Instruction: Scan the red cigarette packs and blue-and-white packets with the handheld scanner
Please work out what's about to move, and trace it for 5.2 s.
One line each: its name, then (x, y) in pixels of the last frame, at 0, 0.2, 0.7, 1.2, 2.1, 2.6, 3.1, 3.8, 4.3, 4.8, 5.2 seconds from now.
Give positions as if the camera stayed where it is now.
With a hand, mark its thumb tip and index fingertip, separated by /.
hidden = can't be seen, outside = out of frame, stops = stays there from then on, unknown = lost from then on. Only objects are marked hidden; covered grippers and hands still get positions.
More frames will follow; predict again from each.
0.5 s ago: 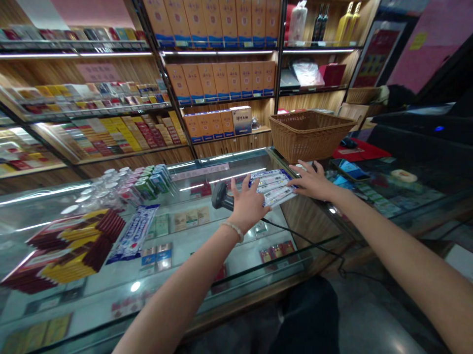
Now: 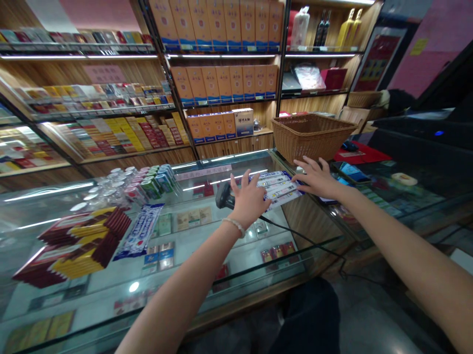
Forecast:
handheld barcode scanner: (226, 198) (226, 198) (226, 198) (226, 198) (226, 198) (226, 198) (226, 198) (219, 204) (221, 202) (203, 202) (196, 213)
blue-and-white packet: (276, 183) (276, 182) (240, 182) (208, 190) (195, 201) (196, 203) (194, 197) (193, 196) (191, 196) (182, 192) (179, 191)
left hand: (270, 200)/(265, 198) (263, 194)/(260, 192) (221, 194)/(220, 190) (183, 201)/(184, 195) (168, 214)/(167, 207) (174, 215)/(173, 208) (167, 211)/(167, 206) (167, 212)/(167, 206) (165, 212)/(164, 206) (158, 208)/(157, 203) (155, 207)/(153, 202)
right hand: (298, 186)/(293, 182) (295, 181)/(291, 176) (260, 181)/(258, 174) (229, 189)/(228, 183) (211, 198)/(211, 193) (210, 200)/(211, 196) (219, 206)/(222, 179) (228, 211)/(239, 200) (233, 208)/(236, 199) (215, 213)/(217, 203) (208, 227)/(211, 221)

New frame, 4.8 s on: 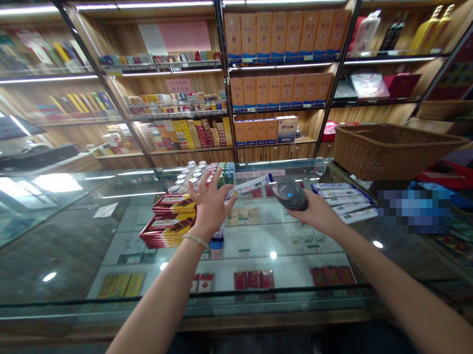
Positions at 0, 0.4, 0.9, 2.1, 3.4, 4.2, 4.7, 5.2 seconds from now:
handheld barcode scanner: (291, 196) (287, 205) (285, 208) (287, 202) (304, 213) stops
blue-and-white packet: (251, 185) (248, 183) (248, 183) (249, 183) (248, 186) (230, 196) (225, 202) (228, 206)
left hand: (234, 195)/(233, 190) (231, 194)/(230, 189) (233, 195)/(229, 190) (233, 194)/(230, 189) (232, 196)/(231, 191) (213, 205)/(210, 200) (210, 213)/(206, 208) (212, 212)/(209, 217)
right hand: (288, 209)/(288, 201) (285, 222)/(285, 217) (285, 227)/(288, 225) (291, 216)/(291, 205) (291, 202)/(297, 182) (255, 197)/(251, 185) (248, 196)/(244, 188) (248, 193)/(248, 194)

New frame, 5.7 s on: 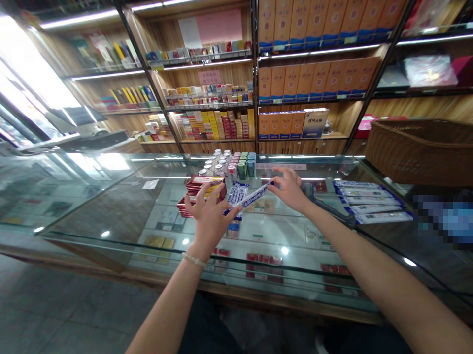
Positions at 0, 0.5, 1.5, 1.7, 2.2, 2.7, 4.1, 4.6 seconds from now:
blue-and-white packet: (251, 198) (247, 194) (237, 201) (237, 201) (235, 197) stops
left hand: (238, 205)/(231, 212) (232, 209)/(232, 214) (233, 214)/(229, 221) (232, 215)/(227, 219) (231, 214)/(229, 207) (235, 212)/(232, 202) (268, 180)/(265, 165) (273, 181)/(270, 168)
right hand: (266, 186)/(268, 187) (258, 177)/(261, 177) (243, 184)/(244, 183) (243, 184)/(243, 183) (242, 184)/(241, 182) (243, 181)/(241, 173) (307, 174)/(305, 159) (329, 175)/(326, 161)

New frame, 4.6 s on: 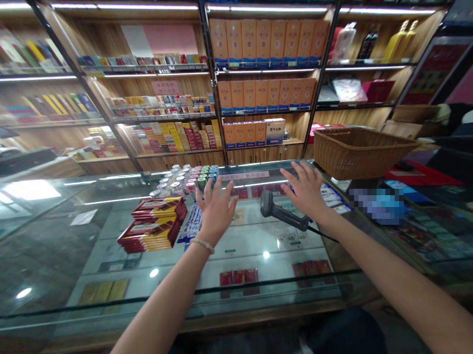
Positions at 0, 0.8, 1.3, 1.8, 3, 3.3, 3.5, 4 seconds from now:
left hand: (235, 196)/(232, 183) (238, 193)/(234, 179) (250, 186)/(246, 172) (297, 185)/(296, 170) (301, 193)/(301, 189) (301, 192)/(299, 191) (301, 191)/(300, 191) (292, 183)/(290, 184)
right hand: (284, 184)/(281, 172) (323, 173)/(323, 160) (329, 179)/(328, 170) (331, 185)/(328, 182) (328, 189)/(325, 186) (329, 190)/(328, 188) (330, 190)/(329, 189) (322, 184)/(322, 183)

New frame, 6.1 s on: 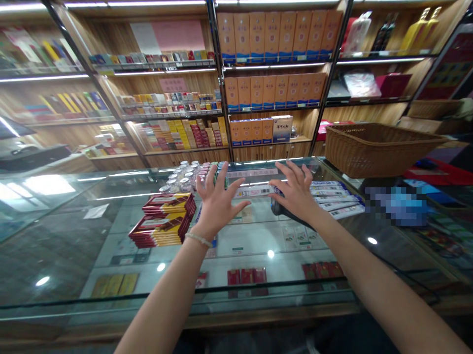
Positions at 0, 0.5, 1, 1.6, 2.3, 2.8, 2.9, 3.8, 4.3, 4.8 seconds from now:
handheld barcode scanner: (285, 210) (285, 210) (285, 210) (282, 203) (287, 177) (272, 190) (270, 195) (261, 204) (260, 203) (259, 200)
blue-and-white packet: (256, 191) (255, 193) (251, 189) (250, 189) (243, 186) (232, 182) stops
left hand: (246, 201)/(242, 183) (247, 201)/(245, 192) (238, 196)/(236, 190) (238, 196)/(236, 189) (232, 194)/(230, 188) (223, 189)/(220, 184) stops
right hand: (270, 193)/(270, 186) (267, 196)/(267, 189) (272, 205)/(276, 175) (281, 216)/(287, 201) (283, 188)/(286, 185) (265, 205)/(271, 207) (264, 210)/(270, 210) (260, 219)/(265, 218) (262, 220)/(265, 218) (271, 215)/(269, 200)

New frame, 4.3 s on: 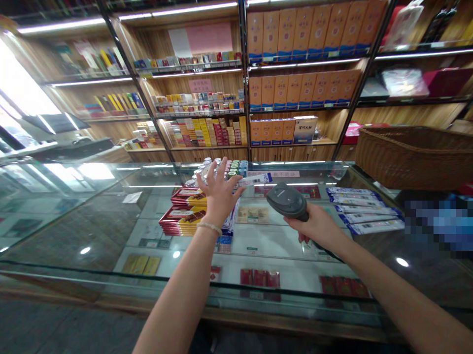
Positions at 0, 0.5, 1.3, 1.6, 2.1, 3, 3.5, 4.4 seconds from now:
handheld barcode scanner: (290, 204) (291, 200) (302, 203) (302, 205) (294, 207) (294, 207) (294, 207) hidden
blue-and-white packet: (253, 180) (255, 180) (254, 180) (254, 180) (255, 179) (251, 173) (249, 170) (247, 184)
right hand: (284, 222)/(287, 219) (294, 218)/(293, 201) (303, 214)/(309, 203) (302, 214)/(307, 204) (299, 209)/(314, 196) (256, 176)/(255, 163) (252, 168)/(253, 164) (249, 187)/(251, 179)

